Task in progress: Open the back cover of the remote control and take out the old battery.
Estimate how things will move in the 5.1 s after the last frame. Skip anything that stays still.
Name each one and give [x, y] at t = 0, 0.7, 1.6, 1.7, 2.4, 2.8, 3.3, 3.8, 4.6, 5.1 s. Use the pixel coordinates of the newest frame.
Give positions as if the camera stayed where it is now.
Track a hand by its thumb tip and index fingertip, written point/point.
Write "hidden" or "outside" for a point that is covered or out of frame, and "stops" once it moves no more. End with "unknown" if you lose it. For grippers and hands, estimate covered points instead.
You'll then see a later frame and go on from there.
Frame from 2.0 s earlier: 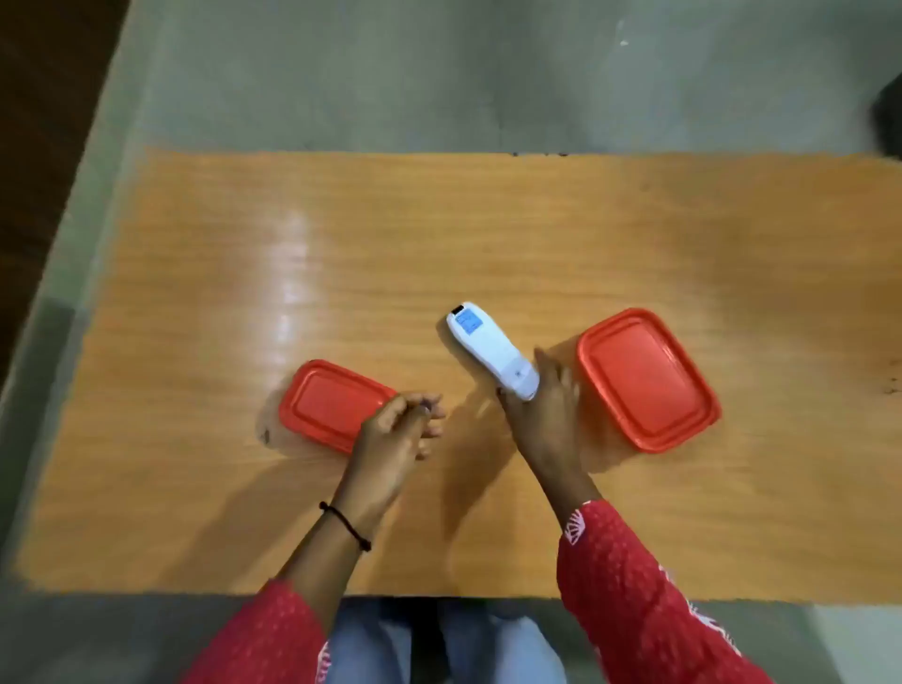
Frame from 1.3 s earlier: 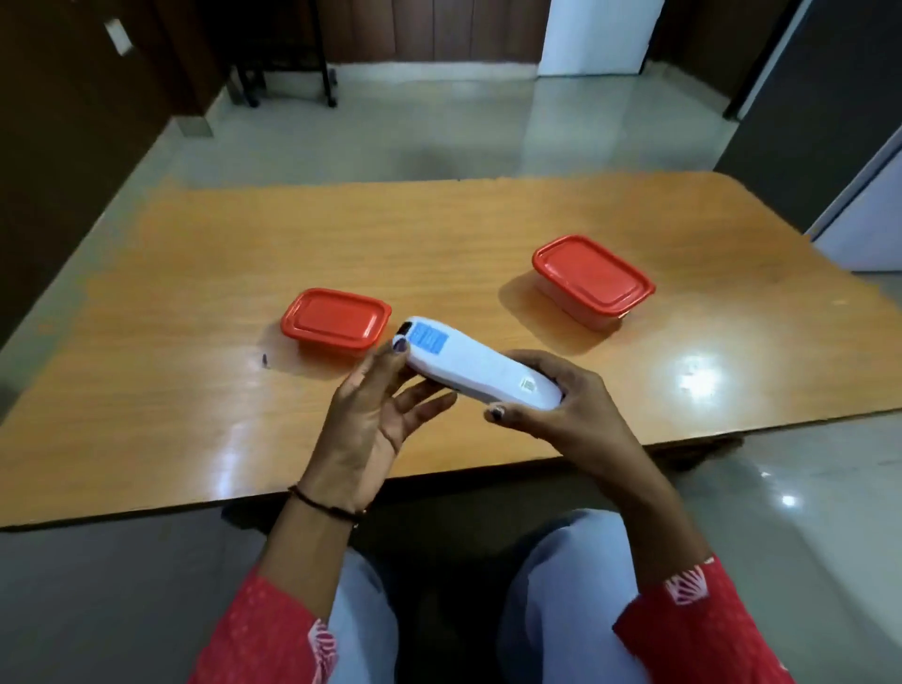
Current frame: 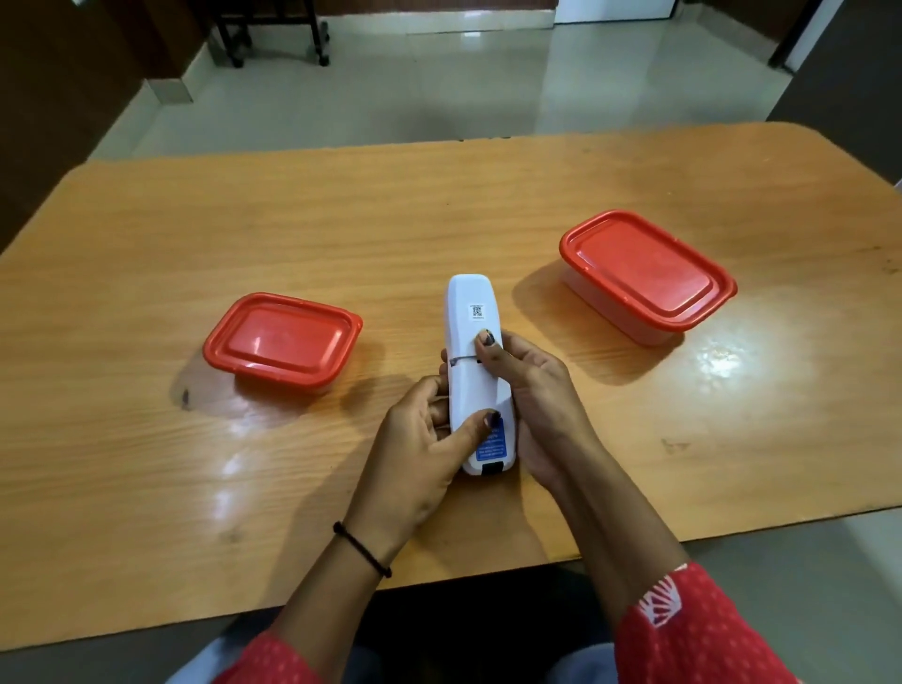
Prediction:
white remote control: [478, 375] [470, 386] [449, 410] [444, 395] [460, 371] [461, 376] [458, 372] stops
white battery cover: [472, 316] [508, 297] [587, 356] stops
left hand: [490, 415]/[479, 376] [478, 418]/[477, 376] [440, 397]/[461, 389] [407, 372]/[434, 368] [437, 370]/[430, 333] [471, 414]/[449, 331] [485, 435]/[455, 337] [476, 434]/[452, 335] [466, 428]/[452, 339] [474, 429]/[451, 334]
right hand: [477, 337]/[461, 333] [489, 316]/[513, 271] [514, 391]/[469, 318] [506, 395]/[480, 333] [435, 423]/[482, 400] [492, 382]/[479, 365] [464, 373]/[460, 372] [476, 374]/[462, 370] [462, 388]/[457, 393] [475, 375]/[464, 374]

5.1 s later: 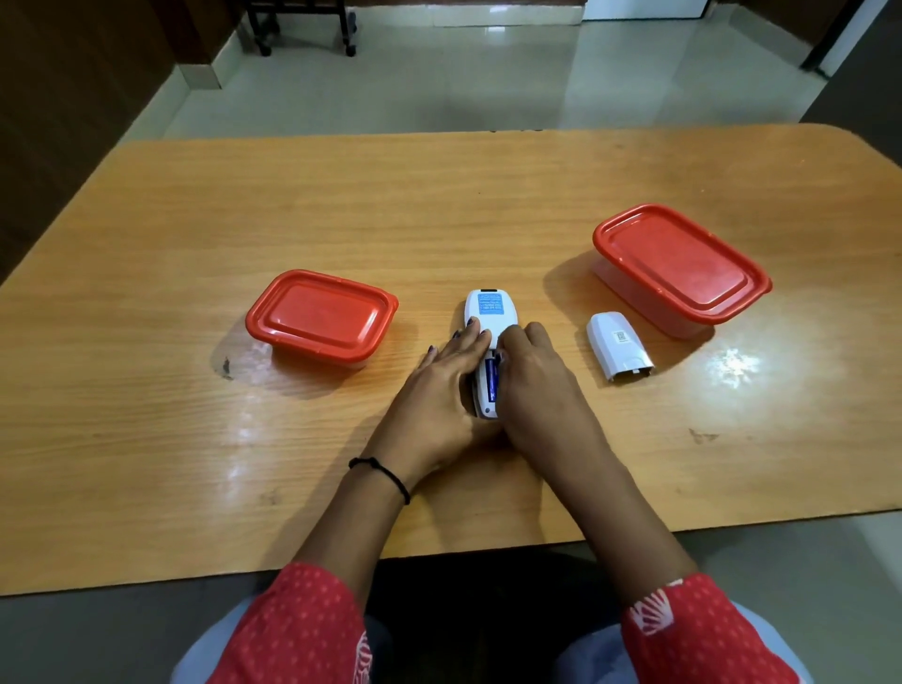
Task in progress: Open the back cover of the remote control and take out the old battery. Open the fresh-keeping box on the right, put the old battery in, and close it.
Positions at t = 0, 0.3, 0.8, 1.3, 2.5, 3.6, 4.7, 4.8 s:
blue battery: [504, 381] [504, 381] [504, 381] [502, 381] [586, 401] stops
large clear plastic box: [667, 293] [667, 293] [667, 293] [667, 293] [667, 293] [667, 293] [497, 613] [501, 663]
large red lid: [681, 262] [681, 262] [681, 262] [681, 262] [681, 262] [681, 262] [511, 574] [517, 616]
left hand: [507, 411]/[488, 319] [510, 412]/[490, 320] [520, 419]/[493, 321] [507, 413]/[489, 321] [505, 423]/[488, 328] [531, 383]/[526, 319] [377, 576]/[600, 560] [394, 632]/[622, 612]
right hand: [511, 359]/[500, 358] [509, 353]/[499, 357] [518, 348]/[499, 353] [490, 369]/[494, 362] [495, 348]/[501, 362] [682, 344]/[699, 299] outside/[568, 680] outside

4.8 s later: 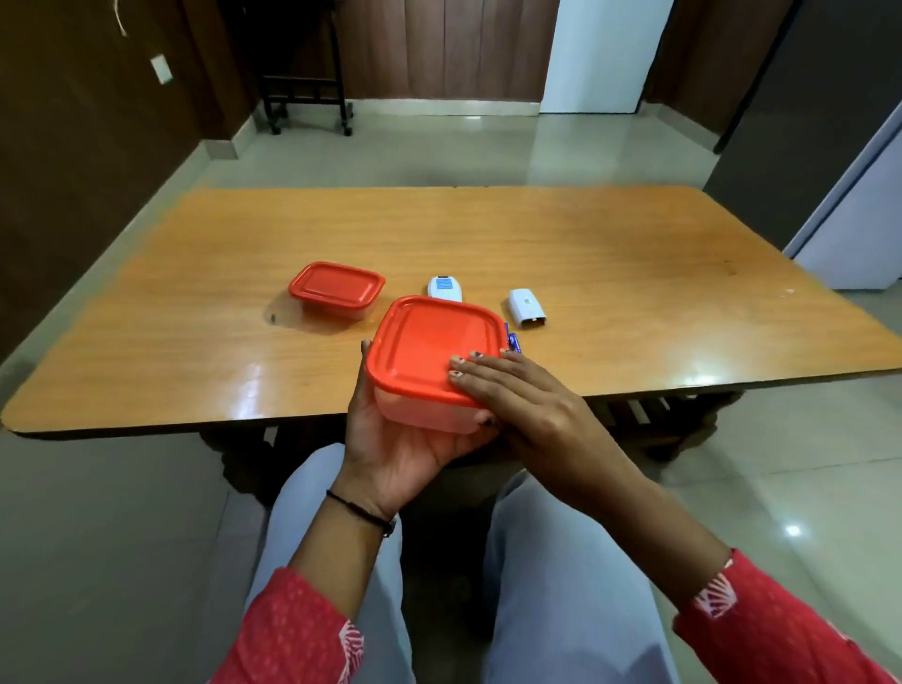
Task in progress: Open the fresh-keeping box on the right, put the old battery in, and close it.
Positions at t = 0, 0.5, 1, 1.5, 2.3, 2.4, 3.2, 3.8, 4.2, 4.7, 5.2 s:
blue battery: [509, 334] [509, 334] [509, 334] [509, 334] [510, 324] [515, 319] [607, 329] [607, 329] hidden hidden hidden
blue battery: [516, 346] [516, 346] [516, 346] [516, 346] [549, 322] [595, 300] [635, 342] [635, 342] hidden hidden hidden
large clear plastic box: [434, 395] [502, 398] [644, 307] [641, 322] [637, 313] [637, 313] [637, 313] [631, 327] [638, 341] [632, 344] [636, 327]
large red lid: [437, 351] [549, 300] [711, 305] [708, 318] [708, 318] [708, 318] [696, 323] [669, 293] [638, 322] [631, 325] [632, 317]
left hand: [386, 342]/[485, 358] [468, 368]/[507, 375] [613, 292]/[629, 302] [609, 312]/[599, 315] [512, 327]/[504, 340] [512, 323]/[505, 336] [596, 312]/[583, 297] [588, 332]/[578, 319] [587, 326]/[593, 319] [595, 332]/[592, 330] [605, 232]/[607, 261]
right hand: [478, 406]/[452, 369] [618, 301]/[592, 297] [738, 330]/[756, 328] [707, 352]/[719, 350] [550, 326]/[552, 330] [597, 307]/[600, 307] [686, 337]/[759, 326] [671, 319]/[674, 301] [608, 373]/[609, 353] [673, 327]/[674, 360] [682, 318]/[670, 355]

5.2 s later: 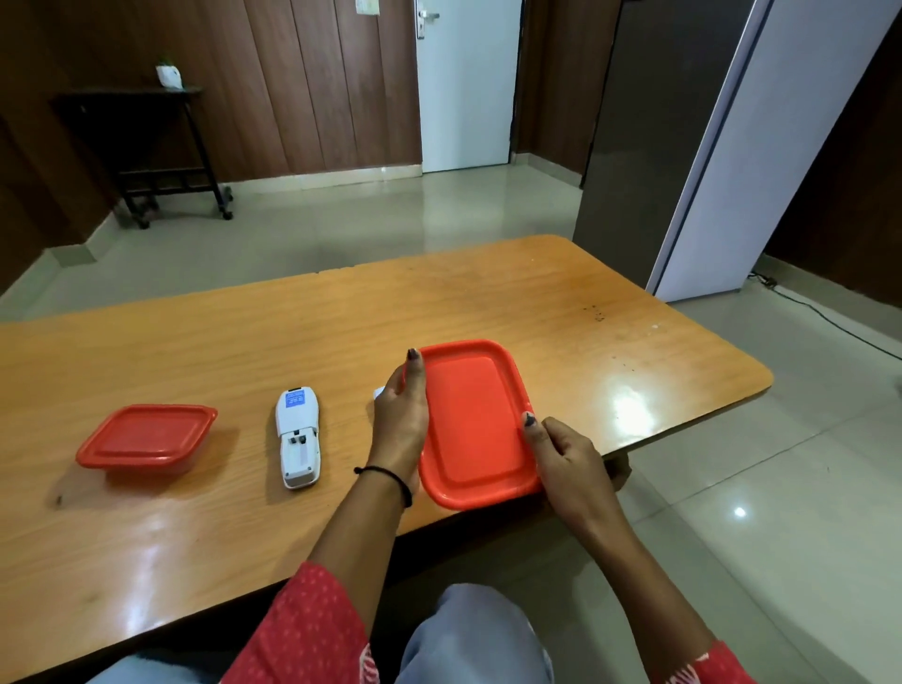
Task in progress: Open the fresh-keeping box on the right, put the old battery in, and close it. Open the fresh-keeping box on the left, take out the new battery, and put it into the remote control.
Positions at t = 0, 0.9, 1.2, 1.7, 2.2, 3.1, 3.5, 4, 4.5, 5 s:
large clear plastic box: [476, 440] [595, 382] [569, 279] [542, 241] [532, 240] stops
large red lid: [475, 423] [593, 362] [568, 265] [542, 226] [531, 225] stops
small clear plastic box: [152, 457] [152, 457] [152, 457] [152, 457] [152, 457] [152, 457] [152, 457] [127, 450] [119, 496] [102, 516]
small red lid: [147, 436] [147, 436] [147, 436] [147, 436] [147, 436] [147, 436] [147, 436] [124, 427] [108, 474] [76, 489]
left hand: [422, 335]/[443, 357] [592, 401]/[538, 376] [542, 265]/[526, 269] [521, 227]/[516, 232] [507, 231]/[508, 232] [187, 533]/[213, 514] [92, 488]/[83, 468] [81, 463]/[121, 452] [26, 479]/[128, 460] [29, 499]/[104, 476]
right hand: [527, 414]/[530, 453] [713, 329]/[651, 358] [628, 259]/[613, 263] [577, 222]/[573, 225] [584, 219]/[581, 224] [370, 485]/[336, 492] [188, 457]/[201, 434] [187, 420]/[156, 416] [130, 509]/[106, 488] [124, 503]/[83, 492]

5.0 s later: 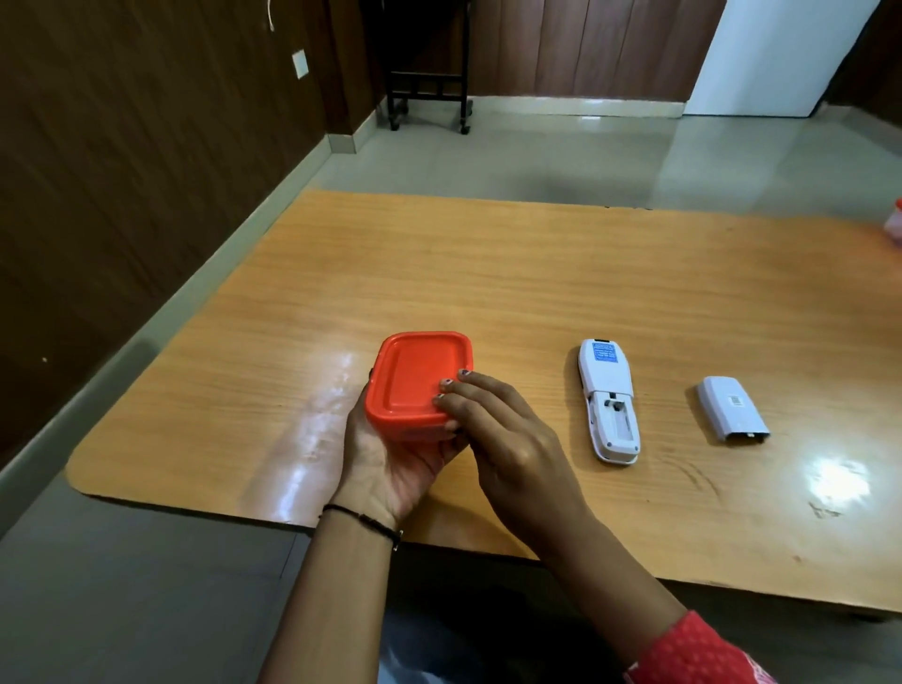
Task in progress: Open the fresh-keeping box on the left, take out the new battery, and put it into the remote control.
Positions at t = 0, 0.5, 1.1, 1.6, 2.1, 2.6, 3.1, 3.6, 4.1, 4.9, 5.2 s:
small clear plastic box: [420, 409] [420, 415] [425, 410] [411, 419] [401, 420] [410, 421] stops
small red lid: [420, 378] [421, 379] [468, 321] [460, 351] stops
red battery: hidden hidden [440, 420] [440, 420] [437, 392] [651, 390] [632, 404] [614, 418] stops
left hand: [390, 374]/[450, 378] [398, 375]/[450, 381] [392, 379]/[427, 385] [376, 405]/[356, 374] [364, 386]/[355, 342] [619, 460]/[597, 373] [625, 446]/[614, 377] [623, 450]/[603, 384] [628, 449]/[607, 383] [526, 396]/[524, 345] [351, 389]/[337, 371]
right hand: [472, 416]/[445, 390] [461, 403]/[439, 389] [518, 335]/[500, 336] [473, 369]/[480, 341] [423, 403]/[423, 374] [672, 367]/[648, 386] [608, 390]/[603, 389] [611, 405]/[609, 392] [613, 397]/[608, 389] [662, 374]/[635, 365] [435, 427]/[422, 399]

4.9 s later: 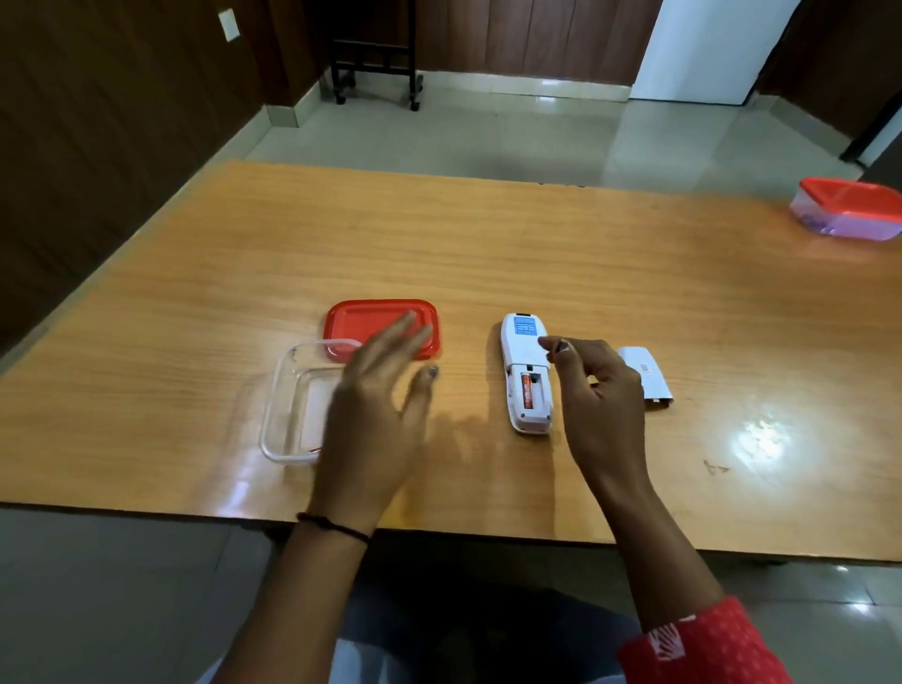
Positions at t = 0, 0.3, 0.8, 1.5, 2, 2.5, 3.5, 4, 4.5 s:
white battery cover: [647, 375] [647, 375] [647, 375] [647, 375] [647, 375] [647, 375] [647, 375] [647, 375] [626, 362]
red battery: [314, 451] [314, 451] [293, 431] [560, 358] [539, 388] [536, 389] [558, 383] stops
left hand: [428, 369]/[424, 316] [243, 369]/[230, 351] [252, 386]/[254, 375] [547, 426]/[512, 339] [537, 417]/[517, 346] [537, 418]/[517, 352] [483, 383]/[486, 340] [511, 349]/[536, 348] [522, 361]/[540, 339]
right hand: [562, 341]/[537, 334] [332, 405]/[319, 377] [305, 427]/[304, 425] [556, 360]/[565, 341] [543, 401]/[533, 391] [543, 384]/[532, 380] [497, 403]/[549, 345] [520, 383]/[537, 359] [611, 359]/[639, 323]

